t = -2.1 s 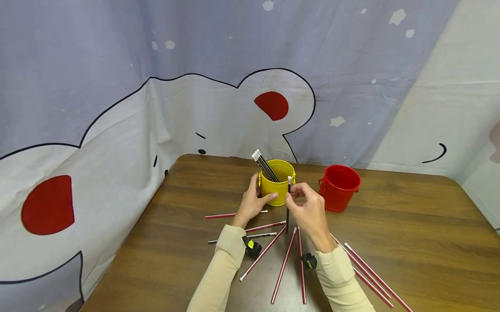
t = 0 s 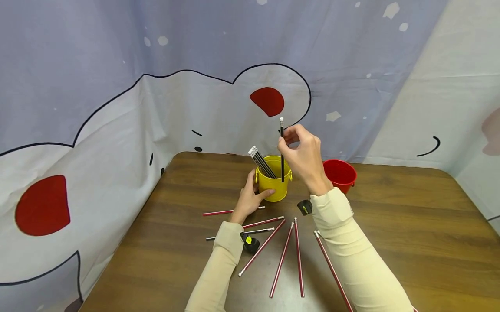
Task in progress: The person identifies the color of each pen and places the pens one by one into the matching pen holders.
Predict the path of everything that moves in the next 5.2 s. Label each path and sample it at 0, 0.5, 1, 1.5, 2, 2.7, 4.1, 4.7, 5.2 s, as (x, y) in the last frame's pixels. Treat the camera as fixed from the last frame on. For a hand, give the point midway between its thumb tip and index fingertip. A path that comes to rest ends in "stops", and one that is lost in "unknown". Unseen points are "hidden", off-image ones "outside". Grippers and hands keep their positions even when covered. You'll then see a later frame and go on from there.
black pencil with white tip: (282, 150) (278, 147) (278, 150) (273, 159) (271, 164) (267, 165) hidden hidden hidden
right hand: (281, 138) (279, 134) (278, 139) (272, 155) (272, 166) (268, 172) (274, 210) (268, 226) (267, 229)

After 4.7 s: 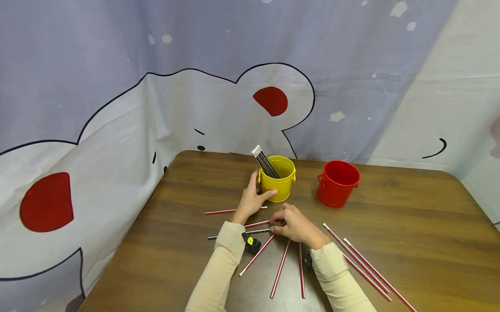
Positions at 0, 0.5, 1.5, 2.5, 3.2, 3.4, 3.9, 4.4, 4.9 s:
black pencil with white tip: (244, 233) (245, 233) (246, 235) (247, 233) (252, 227) (257, 227) (270, 220) (283, 216) (283, 216)
right hand: (270, 226) (269, 229) (274, 231) (275, 226) (280, 216) (284, 213) (289, 192) stops

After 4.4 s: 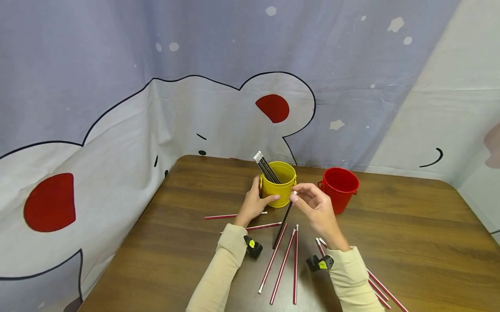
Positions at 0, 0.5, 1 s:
black pencil with white tip: (284, 220) (284, 220) (290, 203)
right hand: (292, 194) (292, 194) (296, 178)

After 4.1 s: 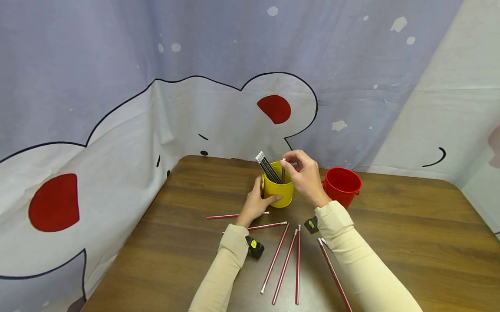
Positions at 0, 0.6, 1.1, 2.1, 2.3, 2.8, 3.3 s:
left hand: (273, 183) (273, 184) (273, 184) (273, 185) (273, 184) (269, 185) (261, 192)
right hand: (281, 160) (276, 166) (273, 168) (326, 169) (343, 171) (356, 177) (351, 184)

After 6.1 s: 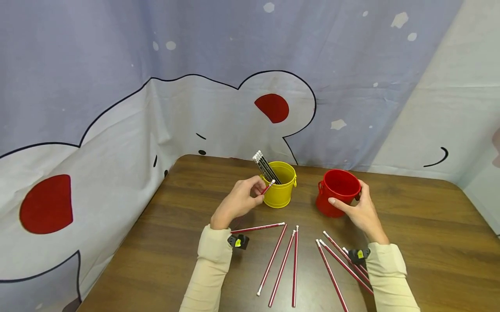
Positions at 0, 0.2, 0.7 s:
red pencil with white tip: (257, 200) (259, 195) (270, 191)
left hand: (264, 193) (266, 188) (274, 182)

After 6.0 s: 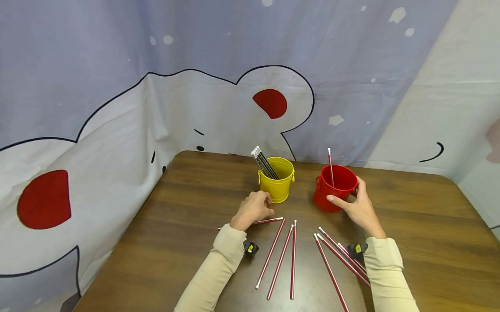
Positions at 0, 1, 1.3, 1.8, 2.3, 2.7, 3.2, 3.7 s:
red pencil with white tip: (254, 223) (249, 223) (249, 223) (257, 218) (259, 208) (263, 201) (274, 196) (282, 201)
left hand: (271, 208) (270, 221) (269, 221) (280, 211) (281, 196) (282, 188) (282, 186) (288, 184)

